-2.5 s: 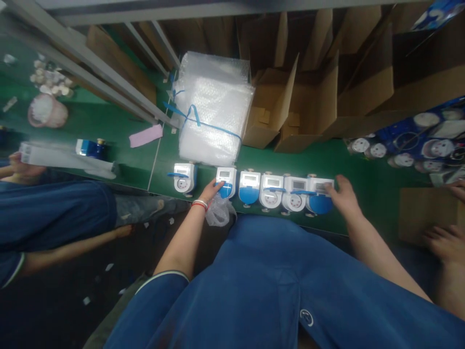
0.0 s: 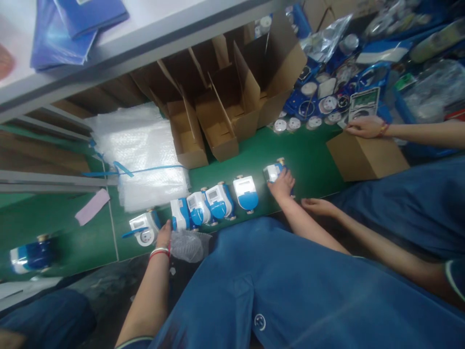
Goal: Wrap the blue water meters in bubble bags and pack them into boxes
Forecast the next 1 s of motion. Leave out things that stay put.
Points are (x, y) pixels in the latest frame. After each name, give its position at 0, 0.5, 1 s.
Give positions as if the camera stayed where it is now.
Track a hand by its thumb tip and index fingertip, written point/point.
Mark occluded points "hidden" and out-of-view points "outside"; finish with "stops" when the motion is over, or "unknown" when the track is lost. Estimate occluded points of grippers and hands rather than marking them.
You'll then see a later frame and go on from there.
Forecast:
blue and white water meter: (275, 174) (281, 179) (229, 237)
clear bubble bag: (189, 246) (184, 253) (189, 287)
left hand: (170, 221)/(173, 226) (160, 245)/(161, 236) (166, 268)/(168, 271)
right hand: (267, 183)/(284, 169) (288, 178)/(282, 171) (230, 233)/(219, 225)

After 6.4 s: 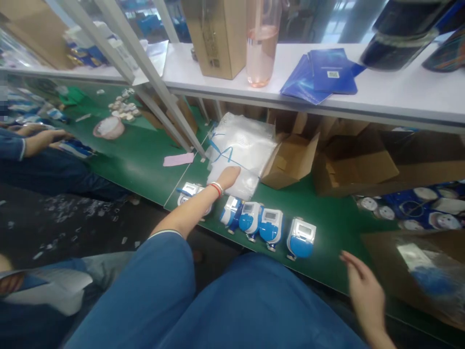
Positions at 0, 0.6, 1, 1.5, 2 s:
blue and white water meter: (301, 238) (301, 238) (302, 238) (356, 258) (359, 306)
clear bubble bag: (236, 174) (201, 197) (206, 203) (268, 225) (286, 265)
left hand: (238, 173)/(240, 174) (177, 185)/(178, 181) (207, 204)/(199, 196) (271, 223)/(266, 213) (285, 245)/(283, 237)
right hand: (352, 265)/(344, 253) (241, 222)/(240, 218) (306, 234)/(303, 234) (359, 282)/(380, 254) (381, 313)/(335, 267)

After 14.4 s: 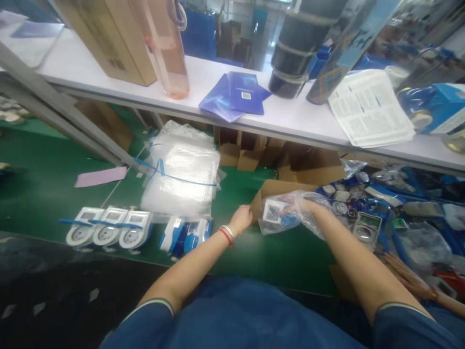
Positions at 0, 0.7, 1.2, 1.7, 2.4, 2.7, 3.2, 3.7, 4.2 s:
blue and white water meter: hidden hidden (330, 242) (325, 270) (325, 270) (325, 270) (325, 270) hidden hidden
blue and white water meter: (198, 236) (198, 236) (198, 236) (198, 236) (198, 236) (197, 238) (198, 236) (218, 236) (231, 239)
clear bubble bag: hidden hidden (354, 256) (326, 283) (326, 283) (326, 283) (326, 283) hidden hidden
clear bubble bag: (182, 179) (182, 179) (182, 179) (182, 186) (179, 186) (175, 204) (118, 295) outside (110, 319)
open cardboard box: (280, 194) (340, 253) stops
open cardboard box: (251, 155) (263, 168) (286, 202) stops
left hand: (250, 213)/(253, 211) (270, 179)/(269, 178) (275, 224)/(270, 223) (178, 217)/(181, 218) (171, 204)/(176, 205) (155, 232)/(160, 231) (32, 346)/(39, 339) outside (88, 337)/(87, 335)

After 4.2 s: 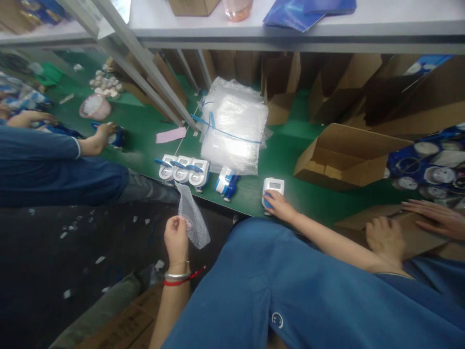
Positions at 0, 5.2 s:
blue and white water meter: (272, 194) (334, 167)
clear bubble bag: (193, 217) (360, 172)
open cardboard box: (345, 158) (339, 150)
left hand: (185, 218)/(184, 218) (318, 184)/(319, 180)
right hand: (267, 209)/(262, 197) (384, 146)/(376, 154)

